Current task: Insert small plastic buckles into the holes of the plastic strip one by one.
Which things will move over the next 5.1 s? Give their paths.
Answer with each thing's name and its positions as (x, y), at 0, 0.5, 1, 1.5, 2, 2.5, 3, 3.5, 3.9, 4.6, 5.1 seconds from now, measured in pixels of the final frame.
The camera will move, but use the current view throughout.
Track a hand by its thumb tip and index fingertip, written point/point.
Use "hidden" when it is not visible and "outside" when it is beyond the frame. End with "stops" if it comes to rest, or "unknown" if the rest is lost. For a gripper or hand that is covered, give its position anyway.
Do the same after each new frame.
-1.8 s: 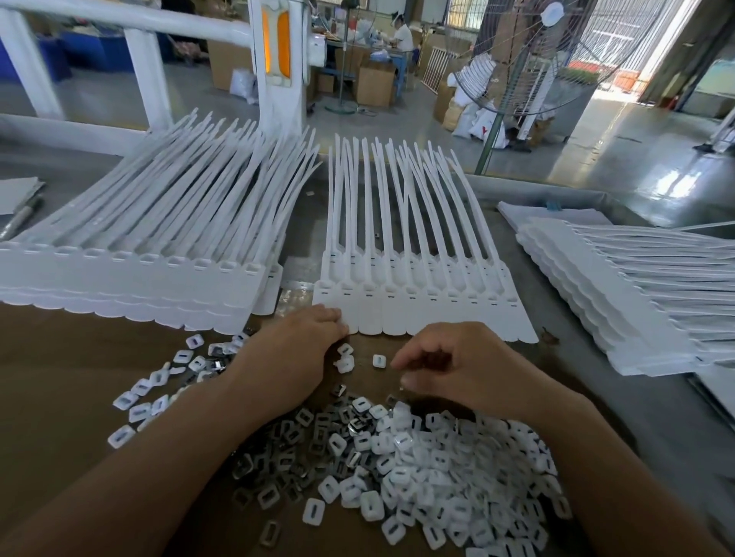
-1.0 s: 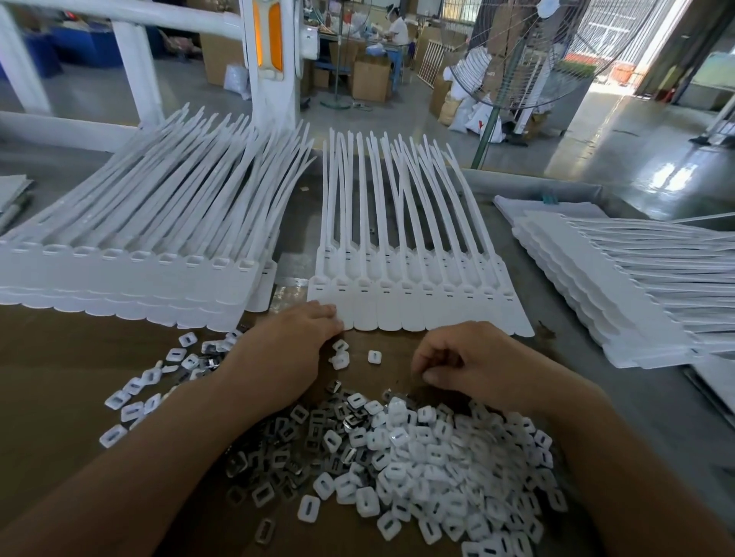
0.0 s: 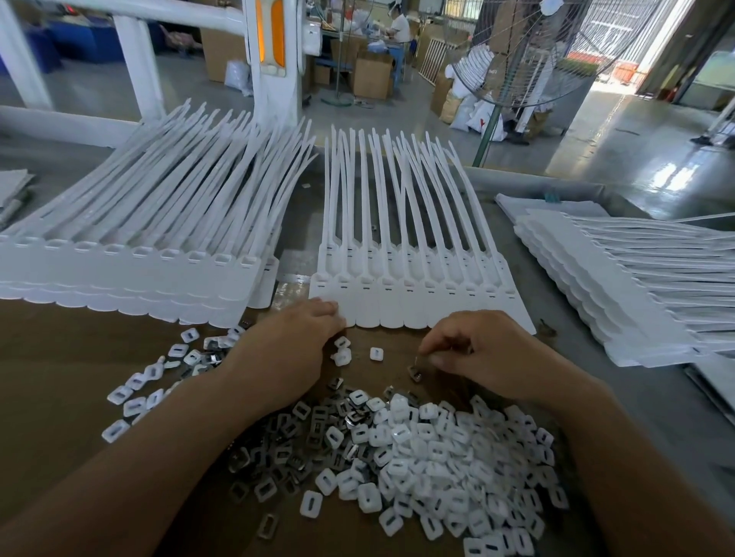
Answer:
small metal clip: hidden hidden hidden (432, 333) (350, 273) (323, 277) stops
white plastic buckle: hidden hidden hidden hidden hidden hidden hidden hidden (397, 402) (397, 365) (339, 271)
left hand: (317, 326)/(359, 297) (317, 325)/(358, 297) (316, 328)/(358, 300) (317, 330)/(358, 298) (322, 333)/(357, 311) (332, 336)/(357, 319) (326, 337)/(355, 318) (321, 340)/(356, 307) (320, 335)/(358, 305) (320, 332)/(358, 303) (322, 338)/(349, 319)
right hand: (423, 354)/(409, 352) (408, 382)/(401, 376) (409, 373)/(409, 374) (423, 336)/(424, 331) (350, 270)/(345, 270) (334, 272)/(318, 282) (321, 273)/(320, 269) (389, 328)/(389, 326) (390, 409)/(374, 393) (398, 367)/(384, 362) (338, 272)/(327, 270)

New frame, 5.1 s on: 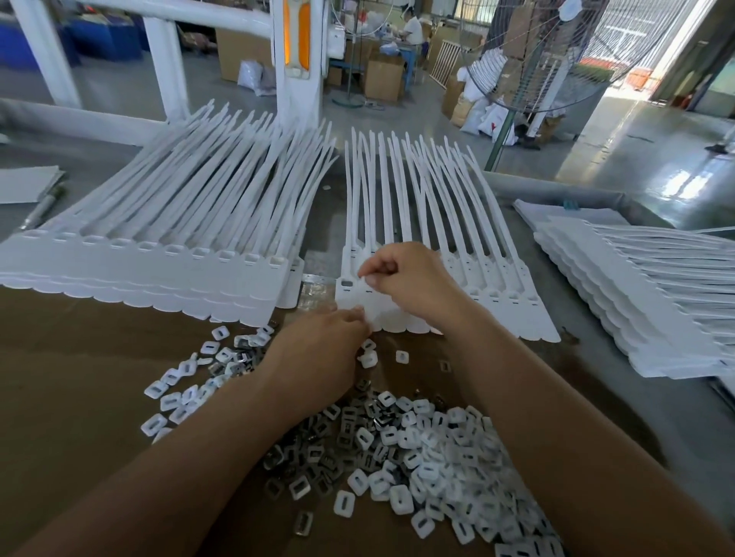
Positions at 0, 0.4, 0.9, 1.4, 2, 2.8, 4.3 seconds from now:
white plastic buckle: (364, 274) (343, 279) (344, 280) stops
small metal clip: (444, 365) (444, 365) (444, 365) (444, 365) (444, 365) (421, 329) (367, 284)
right hand: (362, 275)/(351, 273) (348, 275)/(333, 276) (351, 276)/(336, 273) (356, 277)/(340, 274) (429, 342)/(430, 341) (417, 331)/(418, 327) (368, 281)/(372, 275)

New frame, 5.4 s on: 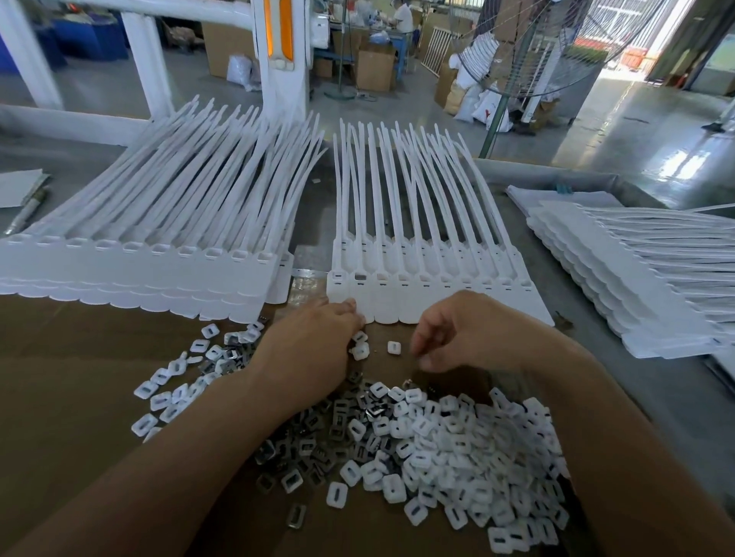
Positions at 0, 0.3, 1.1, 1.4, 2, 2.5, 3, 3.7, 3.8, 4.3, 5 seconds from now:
small metal clip: hidden hidden (422, 374) (411, 307) (381, 276) stops
right hand: (410, 371)/(409, 362) (425, 396)/(420, 385) (418, 376)/(412, 371) (406, 312)/(405, 305) (386, 269)/(379, 277) (384, 270)/(385, 275) (389, 272)/(388, 275) (406, 282)/(376, 267) (405, 281)/(378, 269) (362, 370)/(346, 363) (363, 380)/(354, 371)

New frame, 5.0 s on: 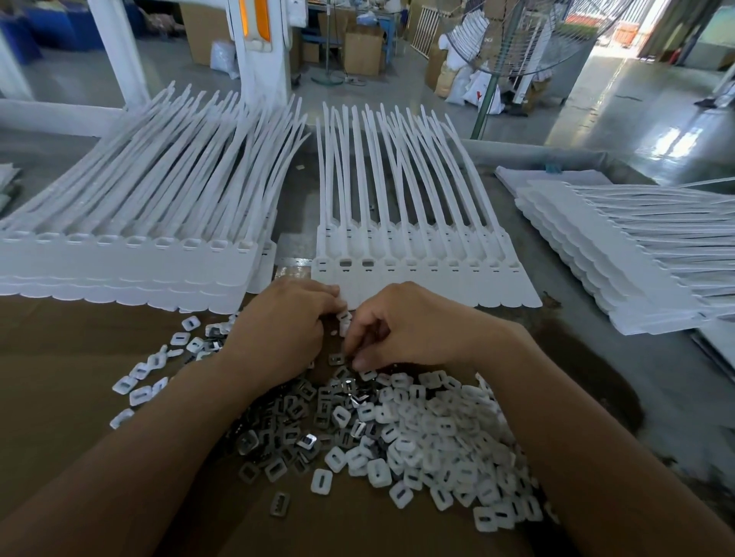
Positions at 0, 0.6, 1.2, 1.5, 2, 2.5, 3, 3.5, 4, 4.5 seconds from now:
small metal clip: (350, 364) (359, 333) (365, 343) (371, 332) (390, 256) (389, 263) stops
small metal clip: hidden hidden hidden hidden hidden hidden hidden hidden (356, 371) (390, 292)
left hand: (318, 308)/(349, 290) (315, 307)/(350, 288) (317, 307)/(350, 287) (315, 307)/(350, 288) (310, 315)/(345, 304) (318, 308)/(350, 290) (320, 306)/(354, 287) (317, 309)/(348, 290) (315, 314)/(349, 291) (317, 310)/(354, 288)
right hand: (349, 365)/(339, 357) (360, 338)/(352, 334) (357, 342)/(356, 345) (373, 327)/(356, 326) (392, 254)/(383, 252) (399, 256)/(382, 254) (414, 272)/(380, 255) (349, 360)/(346, 354) (345, 364)/(345, 363) (380, 288)/(381, 288)

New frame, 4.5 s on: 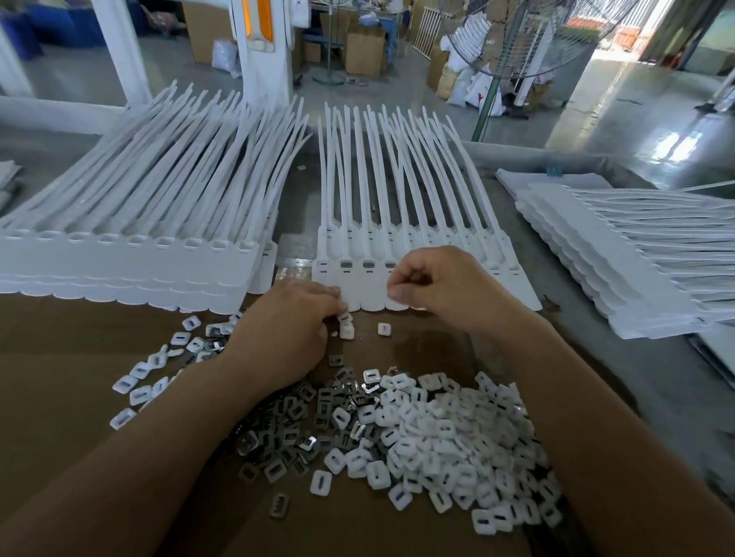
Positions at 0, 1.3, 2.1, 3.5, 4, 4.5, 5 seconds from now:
small metal clip: (390, 294) (411, 266) stops
left hand: (317, 311)/(355, 289) (319, 309)/(355, 290) (319, 311)/(353, 294) (313, 314)/(345, 303) (314, 311)/(348, 296) (312, 319)/(344, 307) (319, 311)/(349, 300)
right hand: (381, 289)/(382, 290) (407, 262)/(400, 258) (415, 259)/(406, 258) (410, 259)/(404, 255) (412, 254)/(401, 256) (417, 250)/(406, 250) (414, 259)/(405, 255)

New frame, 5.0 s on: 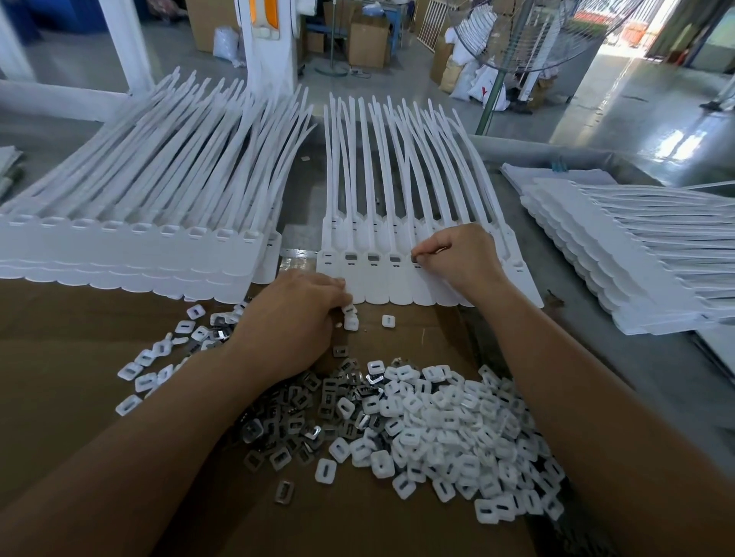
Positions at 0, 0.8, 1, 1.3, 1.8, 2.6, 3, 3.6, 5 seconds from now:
small metal clip: hidden hidden hidden hidden (406, 361) (421, 316) (421, 316) (417, 326) (437, 258)
left hand: (324, 303)/(354, 292) (312, 313)/(347, 302) (323, 301)/(359, 280) stops
right hand: (419, 252)/(410, 248) (403, 261)/(393, 256) (378, 314)/(370, 309) (377, 372)/(380, 358) (406, 366)/(399, 353) (427, 292)/(427, 284) (412, 318)/(411, 309) (405, 321)/(409, 315) (439, 252)/(438, 255)

